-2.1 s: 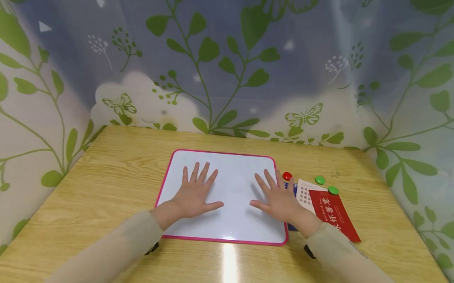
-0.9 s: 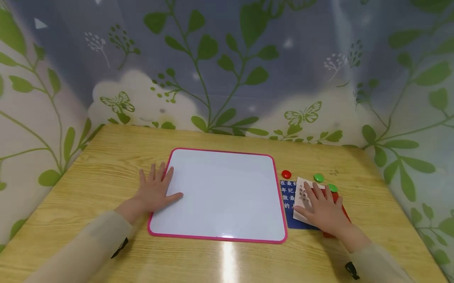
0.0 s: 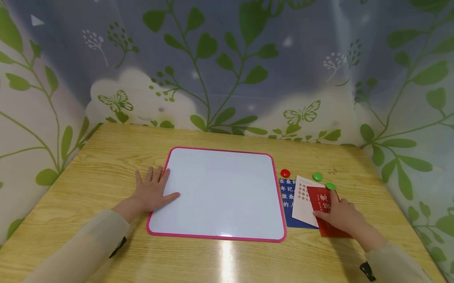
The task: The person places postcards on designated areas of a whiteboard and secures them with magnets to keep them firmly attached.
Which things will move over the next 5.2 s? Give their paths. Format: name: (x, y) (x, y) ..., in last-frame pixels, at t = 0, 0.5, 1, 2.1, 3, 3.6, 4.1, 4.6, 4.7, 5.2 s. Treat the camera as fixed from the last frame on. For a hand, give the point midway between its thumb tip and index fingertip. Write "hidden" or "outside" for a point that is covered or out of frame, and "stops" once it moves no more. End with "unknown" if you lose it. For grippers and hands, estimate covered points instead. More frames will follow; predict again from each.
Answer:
red postcard: (328, 212) (331, 212) (332, 212) (333, 213) (327, 206) (302, 199) (272, 196) (259, 194) stops
right hand: (318, 200) (325, 201) (326, 200) (329, 196) (329, 189) (305, 180) (279, 177) (267, 176) stops

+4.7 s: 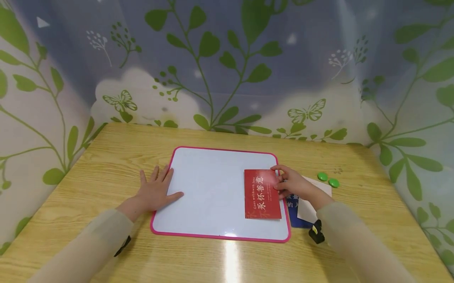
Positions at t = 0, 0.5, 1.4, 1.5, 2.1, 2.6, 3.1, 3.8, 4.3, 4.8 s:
right hand: (270, 175) (271, 173) (298, 170) (301, 171) (309, 172) (314, 173) (323, 174) (328, 178) stops

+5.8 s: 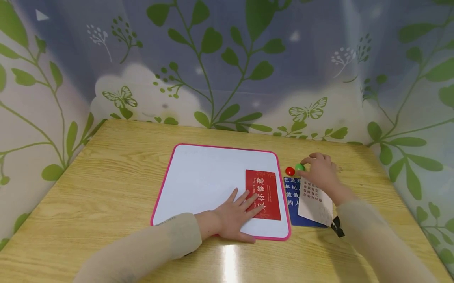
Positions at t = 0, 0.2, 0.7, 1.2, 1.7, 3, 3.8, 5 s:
green round magnet: (300, 167) (288, 167) (266, 169) (262, 170) stops
right hand: (296, 167) (284, 166) (264, 169) (260, 171) (259, 173) (266, 166) (294, 173) (317, 191)

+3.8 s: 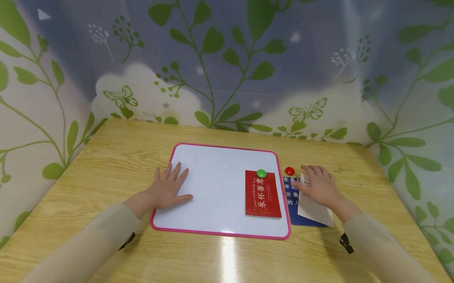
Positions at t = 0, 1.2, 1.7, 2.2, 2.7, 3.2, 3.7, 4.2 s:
pale pink postcard: (313, 206) (319, 203) (320, 205) (320, 206) (320, 203) (321, 204) (321, 204) (318, 197)
right hand: (293, 173) (316, 191) (320, 193) (321, 192) (322, 188) (325, 187) (325, 185) (324, 181)

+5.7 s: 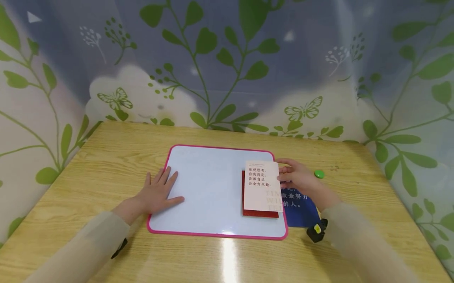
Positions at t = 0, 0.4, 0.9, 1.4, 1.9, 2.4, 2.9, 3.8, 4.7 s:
pale pink postcard: (262, 186) (245, 184) (229, 186) (225, 188) stops
right hand: (274, 167) (257, 165) (242, 165) (237, 168) (236, 169) (236, 169) (239, 168) (271, 165) (290, 166)

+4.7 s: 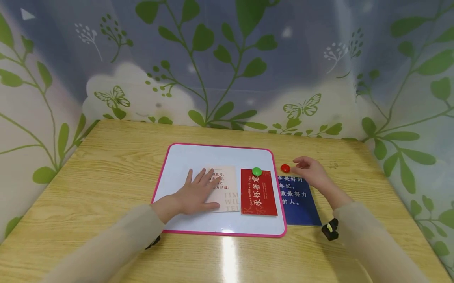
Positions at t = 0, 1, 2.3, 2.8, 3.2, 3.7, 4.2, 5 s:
red round magnet: (285, 168) (285, 168) (285, 168) (285, 167) (285, 168) (285, 167) (285, 164) (271, 161)
left hand: (220, 188) (220, 193) (217, 202) unknown
right hand: (289, 164) (292, 165) (285, 165) (284, 166) (284, 167) (283, 167) (283, 166) (270, 161)

